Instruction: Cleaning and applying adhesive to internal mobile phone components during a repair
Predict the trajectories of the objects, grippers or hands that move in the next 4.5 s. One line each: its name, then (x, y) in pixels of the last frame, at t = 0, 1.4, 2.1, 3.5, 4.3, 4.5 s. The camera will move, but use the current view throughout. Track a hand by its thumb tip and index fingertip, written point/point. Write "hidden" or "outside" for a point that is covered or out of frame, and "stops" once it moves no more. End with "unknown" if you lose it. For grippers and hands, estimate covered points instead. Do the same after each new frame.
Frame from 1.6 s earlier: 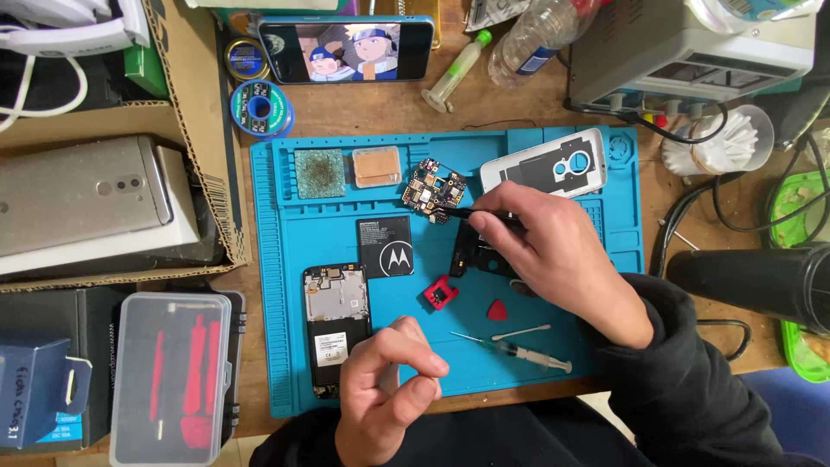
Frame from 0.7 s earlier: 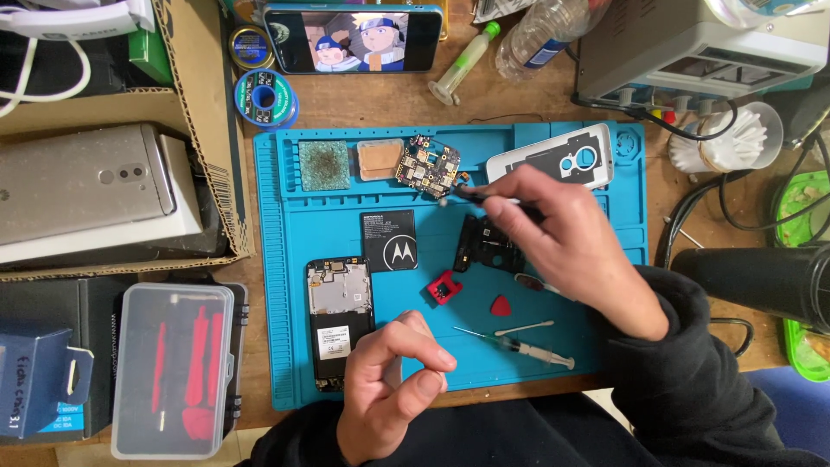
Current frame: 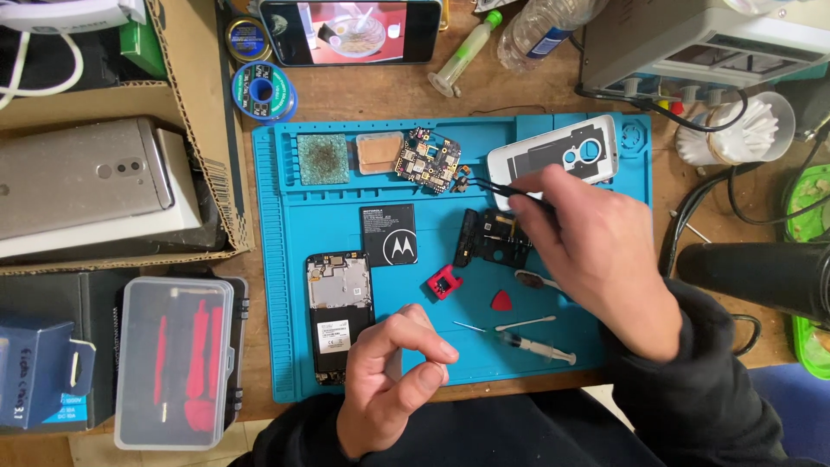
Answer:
black curved tweezers: (508, 191) (555, 356) (601, 341) (605, 326) (623, 345) (623, 344)
syringe with green needle hub: (536, 346) (537, 364) (577, 335) (589, 328) (600, 333) (602, 333)
white cotton swab: (525, 323) (525, 323) (525, 323) (525, 323) (547, 328) (545, 329)
left hand: (439, 363)/(449, 357) (497, 417)/(495, 402) (501, 415)/(492, 404) (467, 317)/(498, 274) (494, 344)/(539, 342) (498, 343)/(534, 338)
right hand: (519, 202)/(528, 196) (531, 358)/(541, 338) (565, 327)/(572, 320) (559, 314)/(583, 307) (583, 326)/(589, 317) (587, 323)/(593, 312)

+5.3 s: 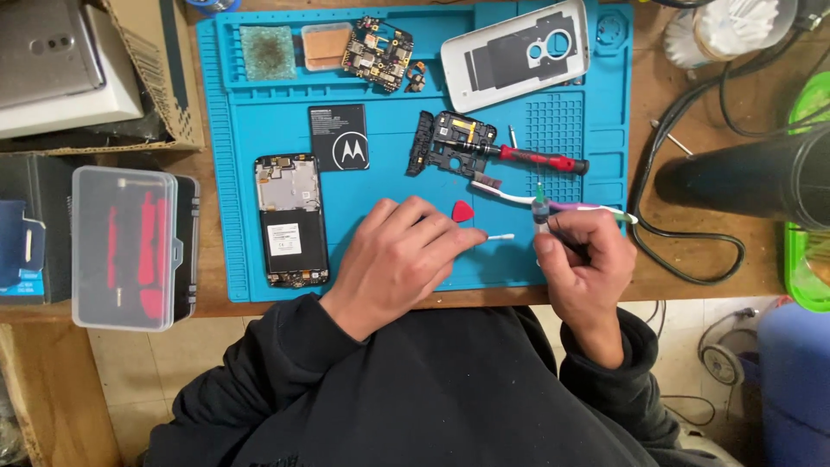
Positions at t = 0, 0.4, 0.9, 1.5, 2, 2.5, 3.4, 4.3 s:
black curved tweezers: (572, 244) (553, 235) (524, 256) (520, 259) (514, 249) (508, 239) stops
syringe with green needle hub: (542, 219) (519, 222) (492, 247) (491, 239) (453, 231) (537, 221) (497, 218) (574, 248)
white cotton swab: (498, 236) (474, 248) stops
black Motorola battery: (338, 137) (338, 137) (338, 137) (338, 137) (344, 152) (340, 179) (433, 224) (392, 237)
left hand: (459, 242)/(481, 236) (445, 264)/(463, 228) (344, 173)/(326, 92) (346, 173)/(337, 98) (350, 186)/(327, 107) (348, 187)/(333, 181) (463, 262)/(398, 156) (428, 287)/(410, 173)
right hand: (539, 228)/(550, 222) (516, 232)/(532, 221) (489, 253)/(509, 244) (481, 241)/(499, 237) (444, 233)/(455, 226) (535, 229)/(547, 204) (463, 247)/(475, 233) (581, 267)/(598, 233)

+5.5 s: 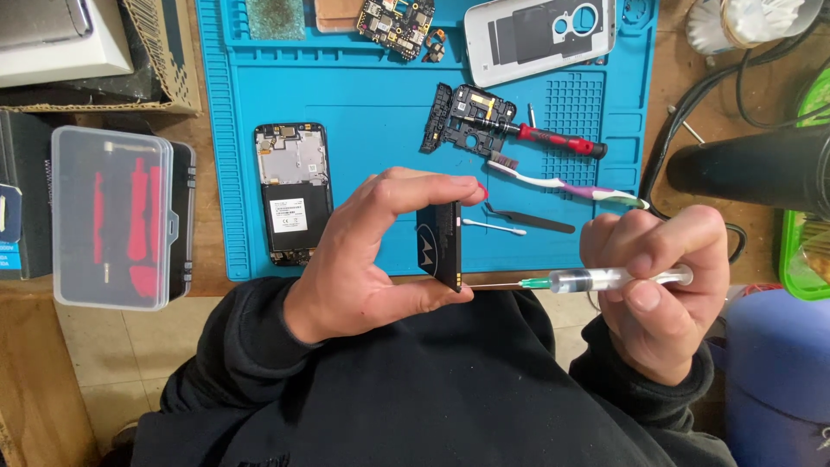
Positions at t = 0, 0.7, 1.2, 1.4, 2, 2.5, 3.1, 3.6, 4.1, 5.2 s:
syringe with green needle hub: (599, 279) (594, 276) (600, 266) (577, 229) (417, 246) stops
black Motorola battery: (441, 244) (441, 245) (441, 243) (430, 228) (418, 210) (429, 209) (443, 239) stops
white and purple toothbrush: (569, 188) (569, 188) (569, 188) (569, 188) (569, 188) (575, 198) (568, 259) (566, 267) (571, 262) (561, 253)
left hand: (474, 302)/(462, 190) (473, 304)/(462, 190) (472, 299)/(463, 191) (467, 279)/(452, 177) (453, 256)/(427, 157) (465, 266)/(441, 156) (469, 299)/(461, 184) (471, 300)/(463, 189) stops
right hand: (635, 284)/(647, 269) (633, 284)/(646, 266) (636, 273)/(654, 261) (583, 238)/(613, 233) (481, 235)/(491, 222) (568, 201)/(575, 193) (578, 265)/(570, 241) (575, 274)/(566, 249) (577, 269)/(576, 246) (566, 260)/(567, 238)

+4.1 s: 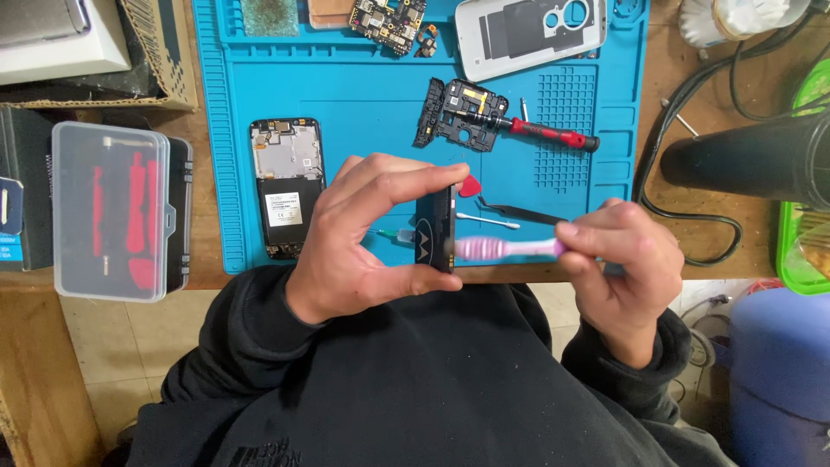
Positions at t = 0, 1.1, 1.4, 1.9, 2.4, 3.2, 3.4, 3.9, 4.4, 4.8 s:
black Motorola battery: (436, 228) (437, 228) (437, 229) (435, 227) (436, 225) (440, 236) (444, 244) (442, 237) (441, 234) (433, 228)
white and purple toothbrush: (558, 246) (548, 237) (554, 234) (552, 242) (550, 245) (546, 256) (568, 215) (556, 253) (567, 248) (585, 187)
left hand: (461, 285)/(456, 177) (463, 288)/(458, 178) (462, 286)/(457, 179) (463, 282)/(456, 177) (467, 274)/(457, 176) (457, 285)/(463, 188) (465, 297)/(469, 196) (458, 282)/(465, 189) (463, 284)/(464, 187) (458, 280)/(453, 178)
right hand: (568, 257)/(567, 235) (557, 248)/(559, 227) (564, 243)/(567, 223) (560, 250)/(564, 230) (560, 253)/(563, 237) (548, 267)/(544, 249) (574, 223)/(577, 212) (556, 264)/(555, 246) (564, 258)/(565, 243) (574, 191)/(590, 191)

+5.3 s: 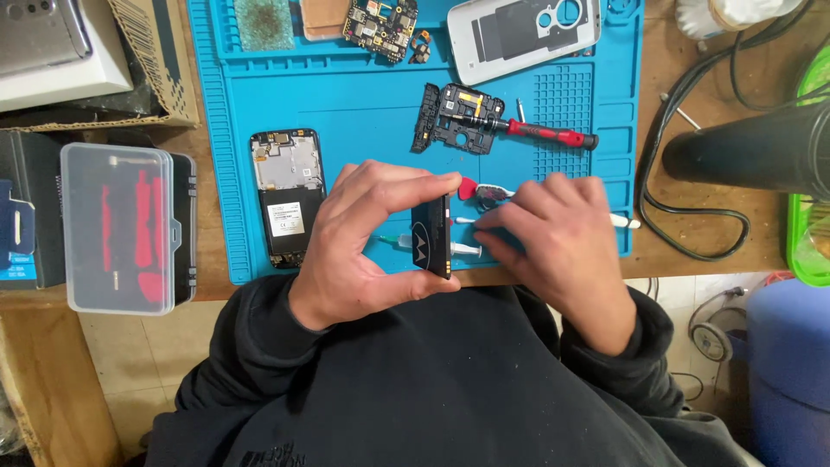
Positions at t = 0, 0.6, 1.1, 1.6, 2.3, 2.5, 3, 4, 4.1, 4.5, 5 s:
white cotton swab: (469, 221) hidden hidden (527, 232) (509, 210) (492, 218) (513, 244) (477, 261) (475, 261) (478, 257) (481, 256)
black Motorola battery: (432, 235) (454, 252) (448, 245) (435, 228) (422, 208) (419, 206) (418, 209) (434, 229) stops
left hand: (460, 283)/(453, 186) (485, 300)/(477, 203) (476, 292)/(469, 195) (469, 274)/(453, 178) (456, 250)/(433, 156) (453, 248)/(432, 155) (454, 250)/(433, 156) (462, 263)/(458, 182) (465, 262)/(456, 180) (460, 265)/(460, 182) (462, 258)/(463, 182)
right hand: (474, 229)/(491, 228) (494, 221)/(487, 207) (475, 229)/(484, 208) (512, 227)/(522, 223) (533, 217)/(524, 220) (520, 228)/(507, 222) (495, 246)/(487, 234) (481, 258)/(486, 254) stops

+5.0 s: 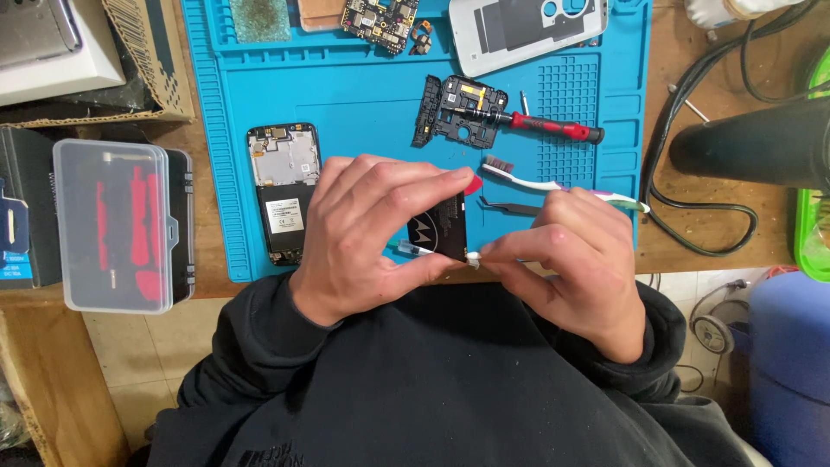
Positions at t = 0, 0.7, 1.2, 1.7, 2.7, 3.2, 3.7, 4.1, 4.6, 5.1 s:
white cotton swab: (484, 257) (484, 256) (483, 253) (502, 255) (481, 259) (480, 253) (477, 244) stops
left hand: (464, 257)/(465, 179) (468, 252)/(469, 182) (464, 239)/(468, 179) (467, 261)/(469, 180) (468, 260)/(467, 185) (466, 256)/(467, 181) (464, 250)/(460, 174) (464, 252)/(458, 174) (464, 241)/(459, 171) (463, 242)/(454, 170)
right hand: (485, 252)/(491, 250) (485, 246)/(499, 253) (476, 246)/(500, 247) (488, 253)/(505, 242) (477, 256)/(492, 250) (478, 248)/(487, 242) (476, 240)/(487, 235) (480, 246)/(481, 239) (467, 245)/(483, 242) (471, 247)/(480, 238)

